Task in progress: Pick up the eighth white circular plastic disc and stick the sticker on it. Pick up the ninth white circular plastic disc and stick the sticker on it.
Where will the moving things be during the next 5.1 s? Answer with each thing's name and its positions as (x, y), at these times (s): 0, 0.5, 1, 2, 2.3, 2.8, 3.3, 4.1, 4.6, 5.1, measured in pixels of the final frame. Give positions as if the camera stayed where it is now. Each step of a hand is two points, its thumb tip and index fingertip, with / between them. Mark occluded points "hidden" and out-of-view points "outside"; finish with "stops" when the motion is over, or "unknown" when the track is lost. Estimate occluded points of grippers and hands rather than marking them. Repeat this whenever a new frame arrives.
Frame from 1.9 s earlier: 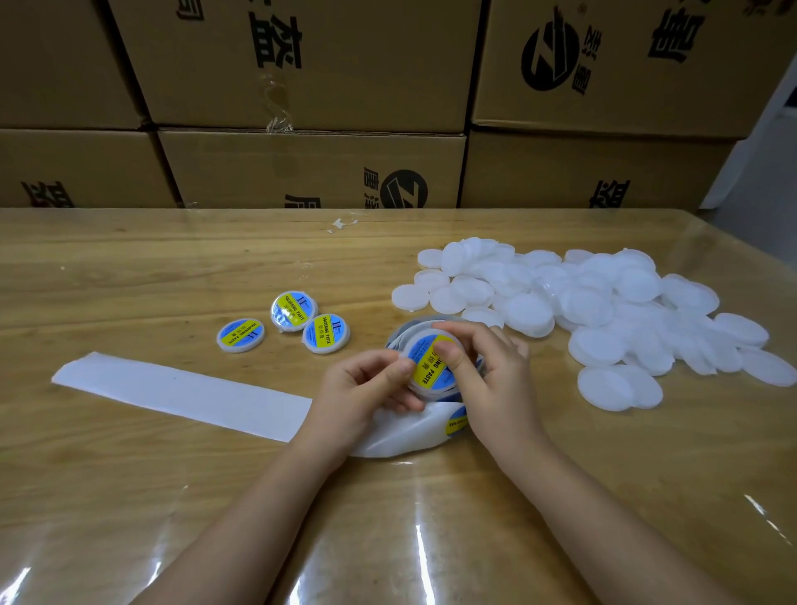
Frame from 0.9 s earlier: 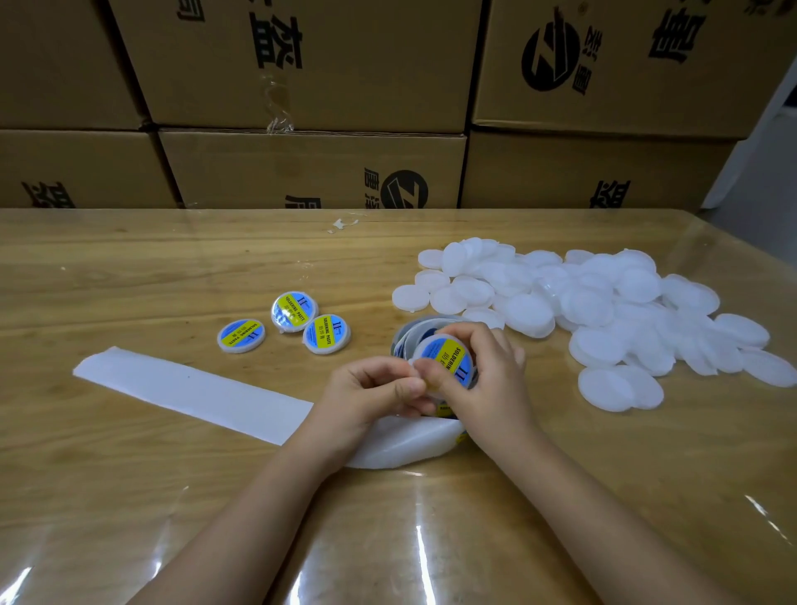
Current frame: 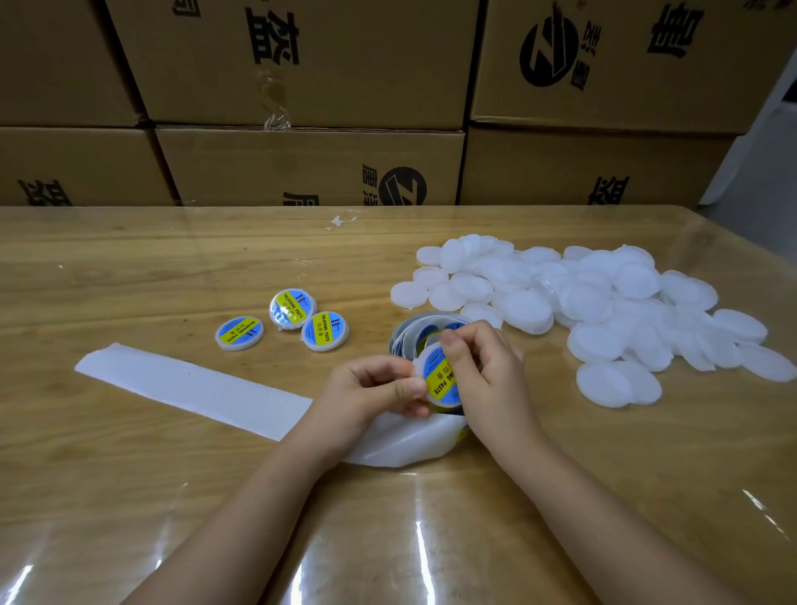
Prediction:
white plastic disc with sticker: (446, 373) (437, 366) (412, 353) (293, 307) (311, 340) (298, 334) stops
white plastic disc: (481, 316) (481, 316) (481, 316) (481, 316) (481, 316) (481, 316) (481, 316) (481, 316) (481, 316) (496, 321)
round blue and yellow sticker: hidden hidden hidden (474, 422) (474, 422) (474, 422) (474, 422) (450, 395) (420, 386) (421, 387)
left hand: (422, 387)/(431, 388) (419, 378)/(424, 372) (398, 353)/(398, 363) (277, 311)/(287, 305) (302, 334)/(285, 315) (316, 354)/(306, 361) (328, 332)/(330, 349) (418, 375)/(408, 383) (375, 375)/(399, 358) (385, 376)/(400, 349)
right hand: (441, 328)/(446, 353) (445, 333)/(438, 345) (410, 362)/(412, 324) (503, 320)/(486, 316) (527, 322)/(513, 316) (552, 319)/(535, 314) (528, 323)/(509, 312) (500, 343)/(483, 328) (496, 343)/(486, 338) (497, 334)/(494, 338)

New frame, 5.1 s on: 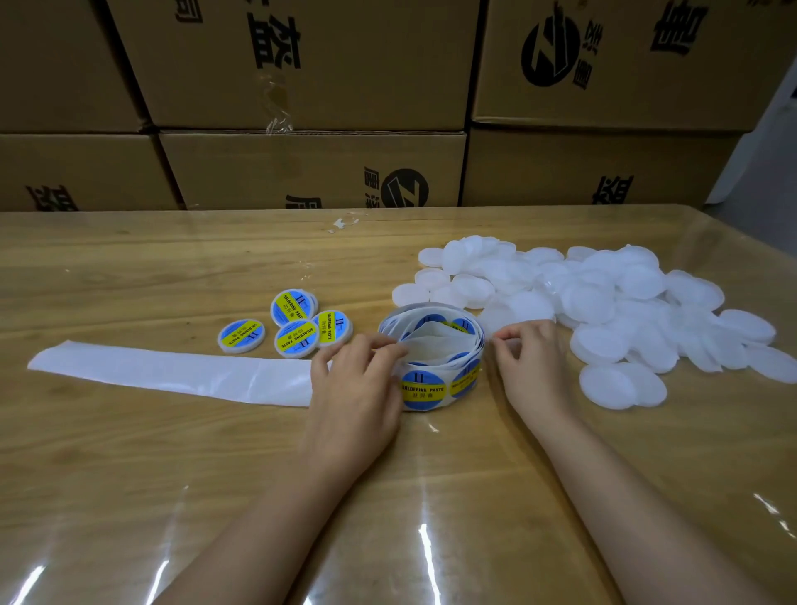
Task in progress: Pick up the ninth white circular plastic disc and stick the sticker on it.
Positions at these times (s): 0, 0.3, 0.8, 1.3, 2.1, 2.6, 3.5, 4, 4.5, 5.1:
white plastic disc: hidden hidden (411, 343) (394, 342) (385, 334) (381, 333) (389, 343) (386, 340) (373, 338) (353, 339)
white plastic disc: (497, 323) (499, 344) (539, 353) stops
sticker roll with trailing backing strip: (431, 353) (431, 353) (430, 352) (427, 353) (469, 336) (459, 344) (454, 345) stops
round blue and yellow sticker: (422, 389) (421, 389) (416, 394) (416, 406) (390, 379) (399, 399) (372, 433) (362, 444) (374, 431) (411, 352)
round blue and yellow sticker: hidden hidden hidden hidden (434, 368) (439, 388) hidden hidden hidden (445, 407)
left hand: (386, 378)/(401, 351) (384, 381)/(398, 354) (395, 363)/(416, 338) (384, 351)/(383, 341) (370, 342)/(364, 337) (373, 344)/(365, 347) (384, 350)/(377, 359) (381, 347)/(369, 363) (367, 345)/(351, 366) (341, 350)/(352, 346)
right hand: (499, 336)/(496, 339) (499, 322)/(504, 329) (413, 362)/(420, 369) (422, 402)/(414, 344) (446, 367)/(448, 332) (424, 375)/(414, 350) (386, 399)/(376, 394) (383, 404)/(355, 412) (390, 398)/(390, 402) (441, 350)/(438, 354)

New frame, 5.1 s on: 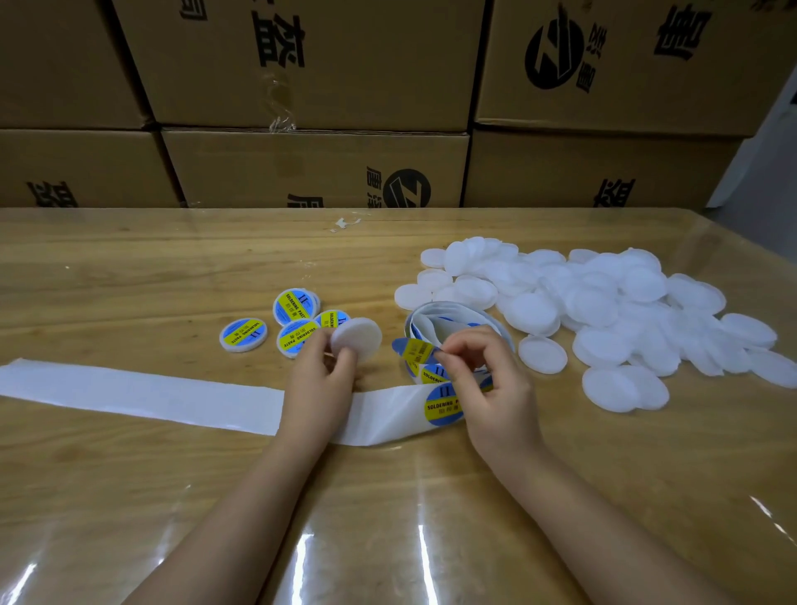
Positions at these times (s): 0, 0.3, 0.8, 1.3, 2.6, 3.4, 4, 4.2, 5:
white plastic disc: (356, 339) (354, 314) (412, 348) (423, 353) (428, 357) (419, 350) (423, 359) (429, 363) (441, 366)
round blue and yellow sticker: (416, 353) (426, 342) (438, 337) (429, 350) (430, 357) (419, 350) (423, 359) (429, 363) (441, 366)
left hand: (344, 349)/(355, 346) (341, 329)/(339, 320) (399, 357)/(396, 358) (406, 365)/(405, 366) (415, 374)/(407, 370) (406, 355)/(404, 355) (402, 360)/(405, 372) (412, 359)/(404, 376) (410, 380)/(427, 376)
right hand: (446, 351)/(443, 355) (451, 345)/(453, 345) (457, 332)/(467, 333) (445, 341)/(452, 342) (440, 344)/(453, 348) (413, 363)/(425, 320) (414, 358)/(429, 324) (405, 365)/(425, 333) (432, 345)/(444, 343)

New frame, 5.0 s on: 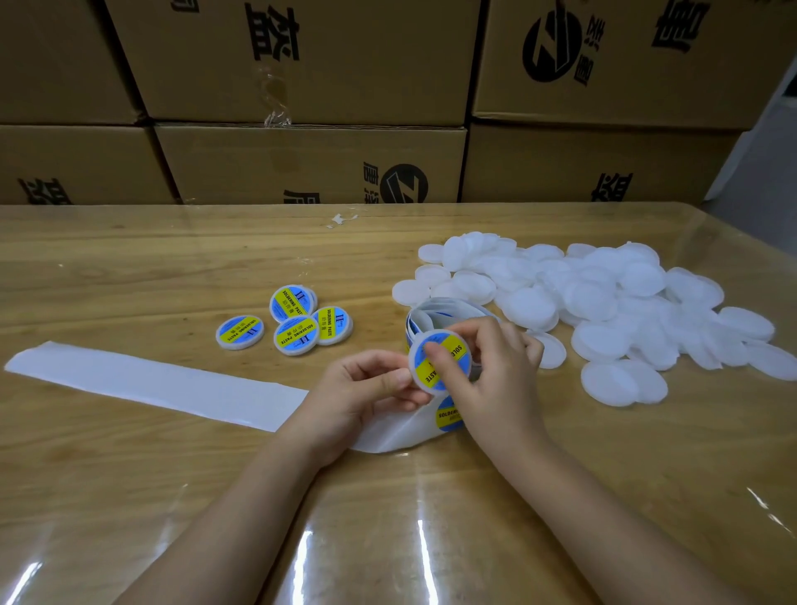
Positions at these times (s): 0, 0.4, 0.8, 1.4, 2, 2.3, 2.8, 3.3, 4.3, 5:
white plastic disc: (440, 362) (439, 363) (445, 370) (442, 367) (435, 357) (430, 354) (429, 355) (410, 348) (371, 344) (317, 341)
round blue and yellow sticker: (440, 362) (439, 363) (445, 370) (442, 367) (435, 357) (430, 354) (429, 355) (410, 348) (371, 344) (317, 341)
left hand: (409, 376)/(425, 372) (409, 379)/(423, 374) (414, 383)/(429, 381) (409, 378)/(428, 376) (410, 373)/(421, 364) (398, 366)/(419, 360) (396, 368)/(420, 361) (389, 355)/(399, 349) (365, 322)/(373, 347) (313, 356)/(298, 335)
right hand: (431, 340)/(442, 339) (403, 360)/(443, 345) (440, 335)/(455, 354) (465, 328)/(454, 349) (442, 333)/(436, 330) (429, 339)/(432, 323) (457, 325)/(434, 320) (431, 340)/(419, 318) (448, 342)/(439, 357) (513, 317)/(498, 321)

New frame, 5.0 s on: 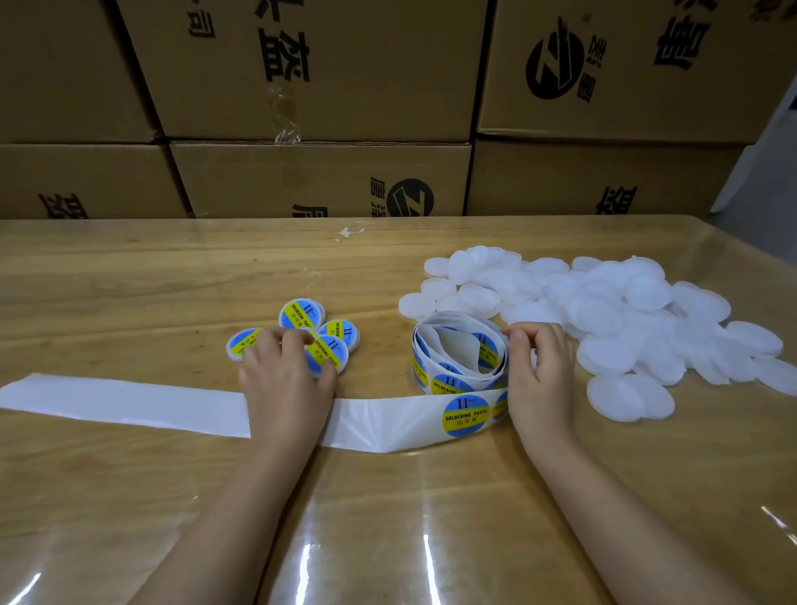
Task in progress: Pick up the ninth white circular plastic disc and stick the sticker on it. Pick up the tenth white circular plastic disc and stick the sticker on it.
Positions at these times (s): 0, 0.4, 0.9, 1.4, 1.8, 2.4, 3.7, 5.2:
white plastic disc: (325, 354) (337, 346) (329, 338) (344, 338) stops
white plastic disc: (549, 365) (549, 365) (531, 362) (532, 363) (541, 354) (560, 344) (413, 337) (434, 348)
sticker roll with trailing backing strip: (460, 357) (463, 358) (463, 358) (463, 358) (459, 359) (456, 363) (457, 363) (481, 359)
round blue and yellow sticker: (325, 354) (337, 346) (329, 338) (344, 337) stops
round blue and yellow sticker: (466, 415) (467, 414) (467, 414) (467, 414) (462, 413) (436, 407) (432, 404) (414, 427)
left hand: (321, 369)/(306, 348) (330, 365)/(331, 358) (338, 368)/(341, 354) (358, 358)/(364, 359) (449, 409)/(436, 390) (432, 403)/(437, 367) (406, 349)/(389, 372) (432, 355)/(427, 372)
right hand: (518, 331)/(503, 335) (579, 345)/(559, 319) (530, 357)/(518, 349) (522, 356)/(531, 344) (520, 342)/(520, 322) (549, 330)/(540, 343) (486, 388)/(459, 357) (430, 399)/(408, 393)

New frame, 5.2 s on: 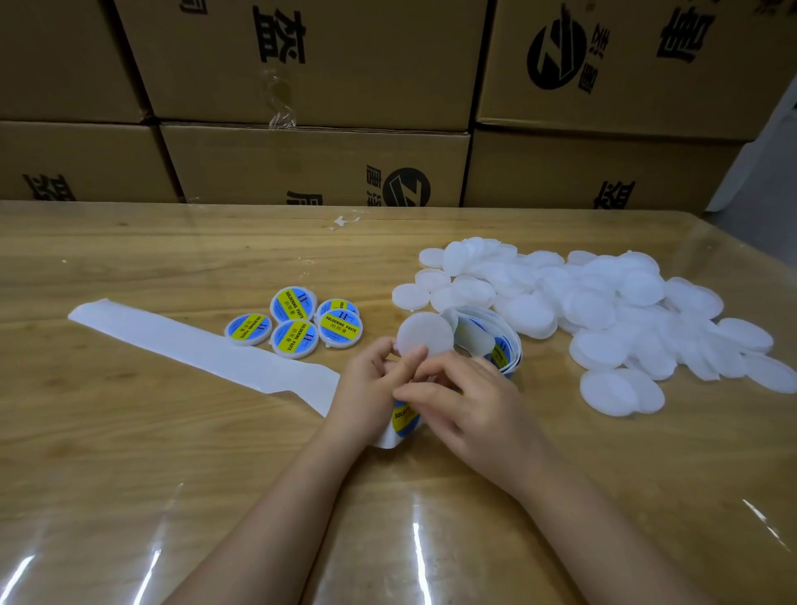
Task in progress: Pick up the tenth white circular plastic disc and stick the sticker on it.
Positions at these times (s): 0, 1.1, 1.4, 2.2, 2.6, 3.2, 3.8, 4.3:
white plastic disc: (425, 338) (425, 334) (441, 343) (445, 345) stops
round blue and yellow sticker: (405, 418) (462, 327) (451, 339) (447, 347) (449, 347) (454, 350) (445, 342) (446, 348)
left hand: (424, 346)/(419, 363) (418, 350)/(424, 358) (435, 363)/(443, 362) (440, 365)/(447, 360) (441, 366)/(448, 357) (451, 370)/(435, 391) (436, 358)/(447, 370) (422, 345)/(434, 377)
right hand: (420, 390)/(398, 384) (485, 336)/(490, 329) (469, 339)/(476, 333) (467, 342)/(471, 337) (463, 341)/(470, 338) (465, 340)/(477, 333) (438, 361)/(460, 316) (474, 341)/(473, 336)

